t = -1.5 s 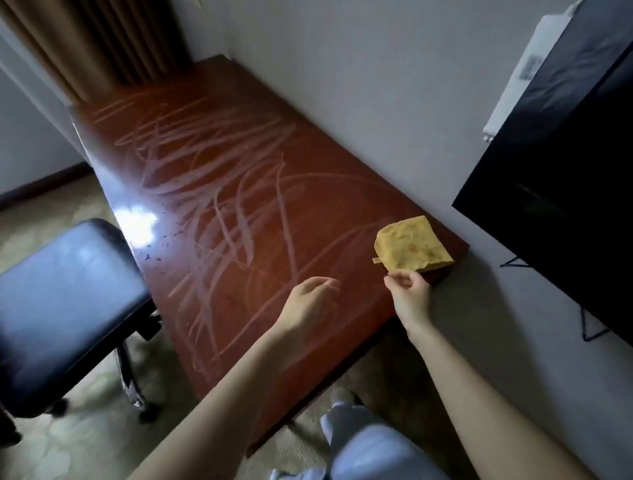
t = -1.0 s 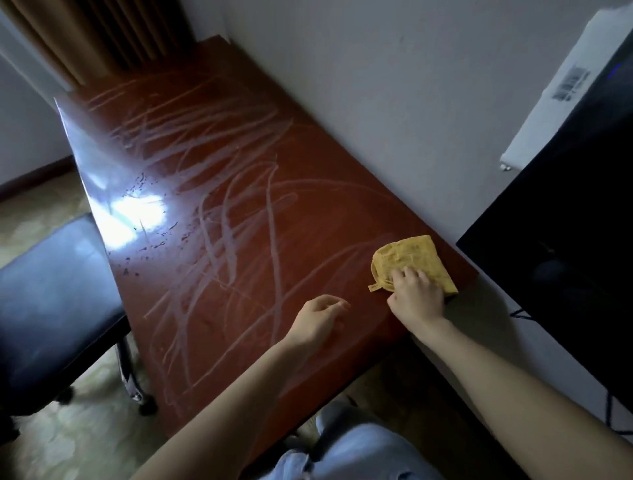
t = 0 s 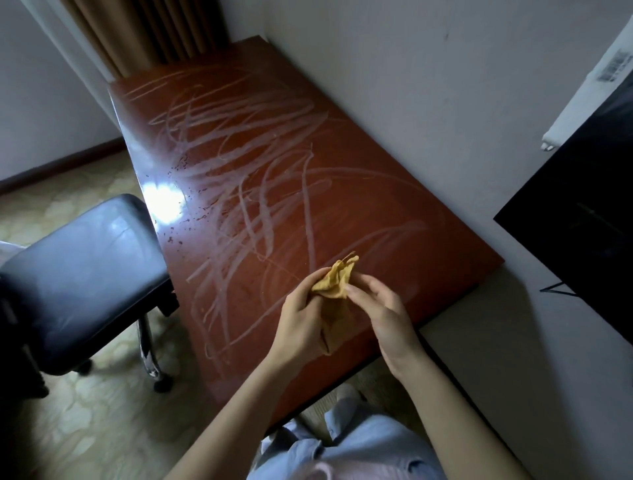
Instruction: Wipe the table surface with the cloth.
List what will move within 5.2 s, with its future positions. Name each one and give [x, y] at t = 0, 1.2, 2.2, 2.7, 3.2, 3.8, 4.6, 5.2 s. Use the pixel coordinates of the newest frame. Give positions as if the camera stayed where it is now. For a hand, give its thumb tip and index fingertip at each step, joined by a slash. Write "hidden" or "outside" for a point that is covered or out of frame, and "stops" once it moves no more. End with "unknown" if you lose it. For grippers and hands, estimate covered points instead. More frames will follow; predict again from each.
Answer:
yellow cloth: [336, 292] [437, 254] [445, 254] [404, 308] [471, 249] [388, 322] [343, 324] [371, 309]
left hand: [319, 294]/[335, 270] [361, 288]/[371, 287] [344, 394]/[361, 354] [342, 394]/[360, 354] [339, 393]/[361, 355] [338, 396]/[359, 360] [278, 411]/[200, 385] [254, 437]/[215, 371]
right hand: [342, 284]/[336, 273] [435, 260]/[443, 239] [432, 264]/[438, 243] [413, 343]/[397, 313] [453, 250]/[462, 238] [389, 353]/[372, 326] [335, 353]/[326, 323] [388, 335]/[368, 309]

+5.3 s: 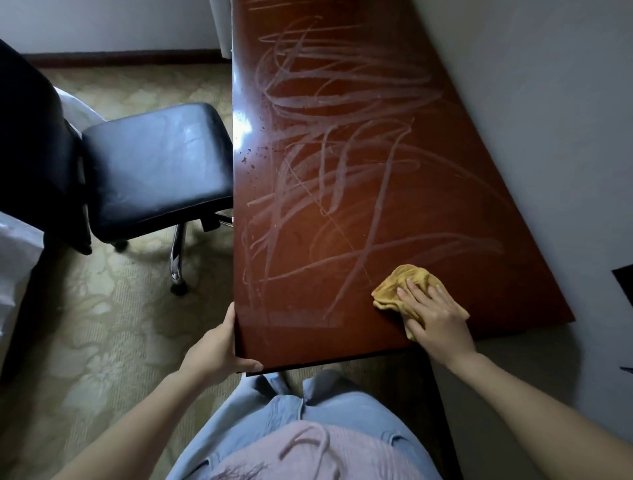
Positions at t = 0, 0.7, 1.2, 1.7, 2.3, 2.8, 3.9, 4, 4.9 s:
yellow cloth: [413, 295] [361, 336] [352, 275] [271, 324] [285, 270] [252, 303] [437, 273] [435, 272] [444, 315]
left hand: [261, 369]/[245, 294] [261, 368]/[245, 293] [264, 366]/[241, 293] [243, 378]/[232, 305] [216, 353]/[234, 304] [202, 339]/[219, 313] [312, 342]/[323, 275] [309, 344]/[323, 275] [368, 307]/[380, 268]
right hand: [406, 321]/[400, 290] [365, 372]/[343, 345] [346, 290]/[332, 261] [271, 354]/[250, 333] [290, 284]/[270, 265] [243, 335]/[233, 305] [417, 277]/[430, 256] [413, 272]/[424, 252] [429, 330]/[436, 303]

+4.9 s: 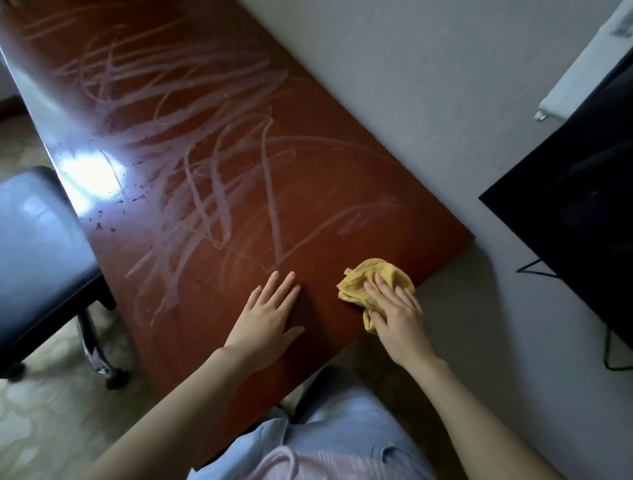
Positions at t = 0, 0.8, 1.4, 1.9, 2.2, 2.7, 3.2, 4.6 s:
yellow cloth: [376, 288] [415, 199] [365, 252] [433, 240] [432, 210] [363, 196] [350, 243] [295, 257]
left hand: [305, 320]/[300, 275] [320, 308]/[319, 270] [317, 309]/[320, 271] [319, 309]/[321, 270] [318, 309]/[321, 271] [319, 309]/[319, 270] [319, 310]/[319, 271] [253, 348]/[151, 332]
right hand: [369, 309]/[365, 280] [395, 205]/[406, 187] [352, 274]/[347, 251] [420, 252]/[426, 233] [412, 210]/[422, 195] [344, 209]/[347, 188] [342, 252]/[341, 237] [283, 279]/[277, 254]

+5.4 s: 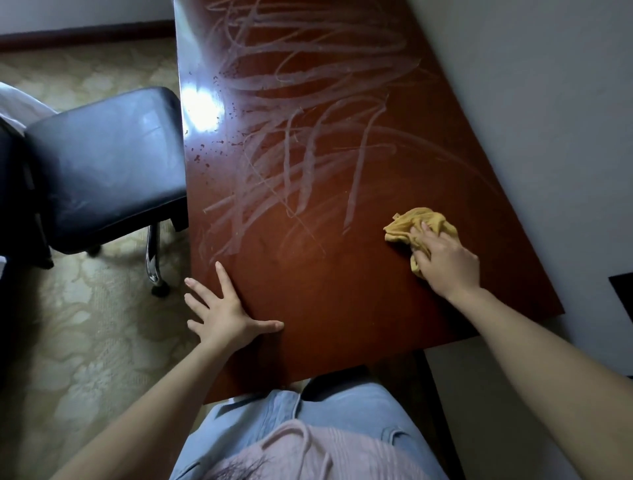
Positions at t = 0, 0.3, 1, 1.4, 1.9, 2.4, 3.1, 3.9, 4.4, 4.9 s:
yellow cloth: [421, 234] [408, 206] [333, 281] [377, 265] [350, 217] [276, 249] [337, 336] [382, 229] [251, 257] [213, 293]
left hand: [287, 323]/[214, 258] [287, 322]/[211, 258] [286, 323]/[215, 260] [286, 321]/[216, 260] [283, 322]/[212, 261] [249, 357]/[204, 271] [244, 358]/[218, 268] [236, 349]/[201, 265] [158, 314]/[178, 254] [147, 251]/[168, 211]
right hand: [413, 247]/[412, 225] [385, 212]/[395, 193] [328, 313]/[316, 289] [381, 292]/[363, 264] [335, 230]/[332, 203] [259, 271]/[257, 238] [322, 369]/[319, 333] [362, 228]/[376, 213] [225, 257]/[247, 237] [196, 313]/[204, 276]

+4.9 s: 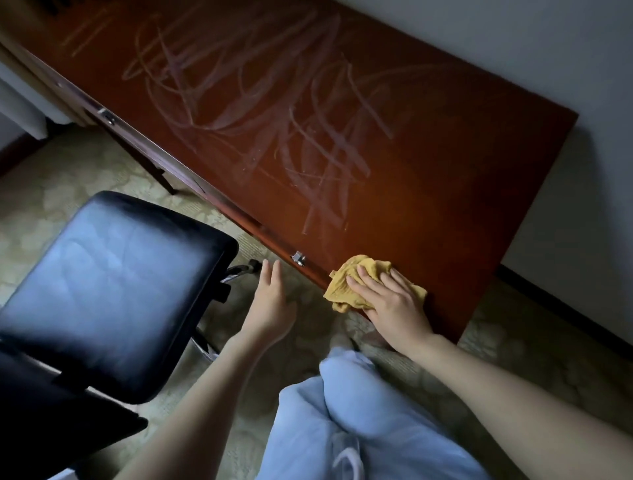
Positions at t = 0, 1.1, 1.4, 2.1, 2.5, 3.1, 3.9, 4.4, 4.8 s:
yellow cloth: [370, 284] [382, 228] [442, 242] [328, 237] [364, 258] [389, 173] [363, 239] [420, 172] [393, 209]
left hand: [290, 299]/[273, 257] [297, 222]/[253, 201] [304, 238]/[253, 201] [268, 231]/[253, 200] [292, 232]/[259, 197] [290, 233]/[263, 195] [253, 228]/[260, 196] [252, 229]/[260, 195] [266, 226]/[259, 195]
right hand: [369, 310]/[354, 278] [368, 249]/[367, 218] [428, 247]/[440, 228] [316, 256]/[308, 222] [378, 283]/[349, 248] [372, 181]/[375, 157] [372, 270]/[342, 240] [412, 180]/[410, 160] [378, 226]/[370, 198]

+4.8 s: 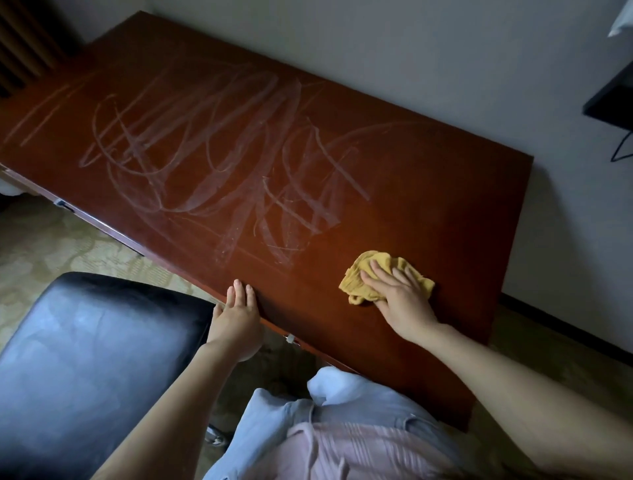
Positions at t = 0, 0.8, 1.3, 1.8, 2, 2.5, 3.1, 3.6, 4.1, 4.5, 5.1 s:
yellow cloth: [385, 277] [387, 311] [423, 241] [418, 271] [415, 260] [414, 183] [376, 240] [423, 328] [449, 254] [406, 283] [456, 260]
left hand: [256, 314]/[245, 279] [276, 310]/[267, 280] [299, 305]/[296, 275] [318, 309]/[323, 275] [334, 313]/[338, 275] [331, 301]/[340, 267] [331, 300]/[342, 268] [333, 332]/[345, 273] [329, 333]/[339, 273] [343, 304]/[347, 266] [385, 272]/[393, 225]
right hand: [372, 297]/[359, 268] [409, 310]/[430, 296] [422, 255]/[419, 233] [421, 271]/[426, 245] [401, 287]/[397, 263] [408, 198]/[398, 180] [372, 266]/[355, 244] [433, 360]/[407, 336] [443, 276]/[433, 249] [404, 311]/[389, 281] [471, 292]/[449, 267]

